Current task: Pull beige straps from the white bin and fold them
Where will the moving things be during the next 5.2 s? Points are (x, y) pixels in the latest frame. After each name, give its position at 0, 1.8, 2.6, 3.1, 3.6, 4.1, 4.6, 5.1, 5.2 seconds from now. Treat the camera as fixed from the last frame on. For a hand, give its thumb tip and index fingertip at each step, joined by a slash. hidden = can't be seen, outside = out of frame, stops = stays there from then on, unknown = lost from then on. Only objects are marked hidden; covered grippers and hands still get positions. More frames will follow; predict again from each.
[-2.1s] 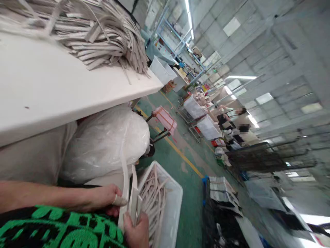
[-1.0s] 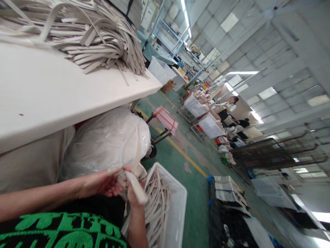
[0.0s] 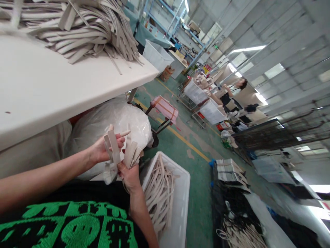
bunch of beige straps: (124, 156) (207, 188) (181, 171) (122, 149) (123, 148) (124, 145) (126, 141) (125, 152) (120, 158)
left hand: (119, 127)/(122, 135) (121, 147)/(117, 143) (95, 147)/(92, 147) (100, 152)/(98, 152) (101, 148)/(99, 150) (100, 139)/(97, 137) (104, 153)/(97, 157) (110, 139)/(103, 144) (109, 135)/(105, 140)
right hand: (117, 163)/(120, 155) (203, 187)/(203, 189) (178, 174)/(167, 173) (116, 144)/(111, 149) (111, 150)/(113, 156) (110, 151)/(113, 156) (113, 146)/(113, 151) (119, 154)/(112, 163) (114, 163)/(107, 179)

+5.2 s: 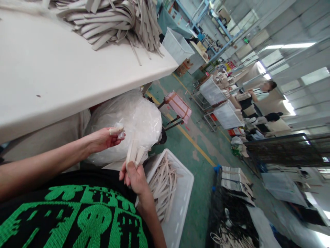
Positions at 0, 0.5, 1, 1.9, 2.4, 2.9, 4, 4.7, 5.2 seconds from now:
bunch of beige straps: (134, 154) (127, 164) (120, 163) (118, 165) (118, 165) (117, 163) (141, 162) (149, 156) (165, 172)
left hand: (125, 129)/(121, 133) (122, 126)/(123, 129) (118, 121)/(119, 124) (116, 120)/(117, 123) (117, 121)/(116, 123) (120, 126)/(119, 126) (142, 145)/(137, 146) (156, 150)/(150, 152) (176, 170)/(166, 170)
right hand: (129, 159)/(121, 172) (117, 175)/(115, 188) (115, 183)/(122, 190) (111, 186)/(121, 189) (114, 185)/(122, 188) (114, 181)/(120, 189) (138, 165)/(129, 174) (143, 162)/(134, 163) (157, 175)/(145, 175)

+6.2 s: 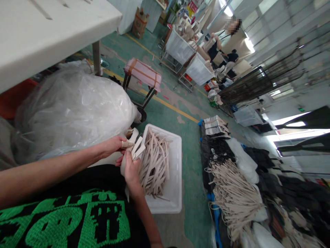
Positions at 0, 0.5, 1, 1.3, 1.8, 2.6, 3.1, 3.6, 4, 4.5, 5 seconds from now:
bunch of beige straps: (135, 147) (131, 149) (132, 150) (131, 152) (130, 154) (131, 158) (129, 158) (129, 152) (130, 149) (123, 154) (129, 165)
left hand: (136, 146)/(128, 151) (134, 138)/(132, 140) (132, 149)/(124, 151) (131, 147)/(126, 146) (129, 142)/(123, 142) (127, 155)/(122, 153) (128, 153)/(124, 151) (128, 148)/(124, 146) (128, 149)/(123, 147) (124, 153)/(120, 155) (121, 130)/(124, 137)
right hand: (126, 152)/(119, 157) (127, 149)/(119, 154) (127, 151)/(120, 160) (125, 155)/(119, 164) (124, 156)/(118, 165) (124, 163)/(119, 172) (123, 158)/(119, 167) (124, 152)/(119, 163) (123, 151)/(119, 161) (123, 144)/(121, 143) (122, 169)/(121, 179)

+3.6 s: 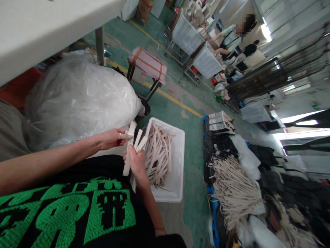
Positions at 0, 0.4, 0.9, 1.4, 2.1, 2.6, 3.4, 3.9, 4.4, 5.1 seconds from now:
bunch of beige straps: (134, 144) (135, 141) (129, 146) (134, 156) (128, 135) (139, 136) (153, 137) (201, 158) (201, 156) (105, 127)
left hand: (133, 140)/(129, 138) (133, 141)/(128, 139) (130, 145)/(126, 146) (126, 122)/(129, 129) (111, 112)/(116, 115) unknown
right hand: (129, 144)/(124, 154) (129, 143)/(124, 152) (128, 136)/(126, 134) (128, 159)/(126, 169) (124, 142)/(121, 150) unknown

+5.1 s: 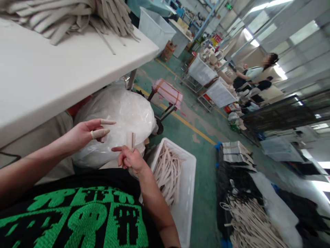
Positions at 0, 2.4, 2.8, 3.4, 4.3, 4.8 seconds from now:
bunch of beige straps: (131, 143) (145, 122) (149, 117) (147, 126) (124, 141) (123, 152)
right hand: (123, 144)/(112, 152) (128, 126)/(124, 129) (136, 117)/(133, 120) (134, 125)/(134, 130) (111, 144)/(111, 151) (118, 155)/(116, 163)

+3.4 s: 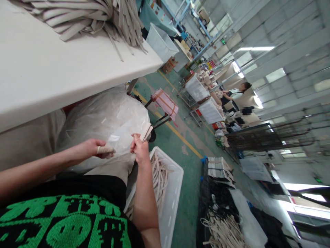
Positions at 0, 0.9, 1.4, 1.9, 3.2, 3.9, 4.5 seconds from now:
bunch of beige straps: (144, 135) (120, 148) (117, 159) (114, 154) (124, 157) (122, 159) (132, 154)
left hand: (115, 149)/(111, 151) (117, 142)/(113, 145) (115, 134)/(106, 137) unknown
right hand: (132, 133)/(131, 137) (107, 149)/(103, 156) (112, 162)/(108, 170) (109, 158)/(104, 165) (122, 160)/(113, 168) (117, 161)/(107, 165) (123, 163)/(112, 166)

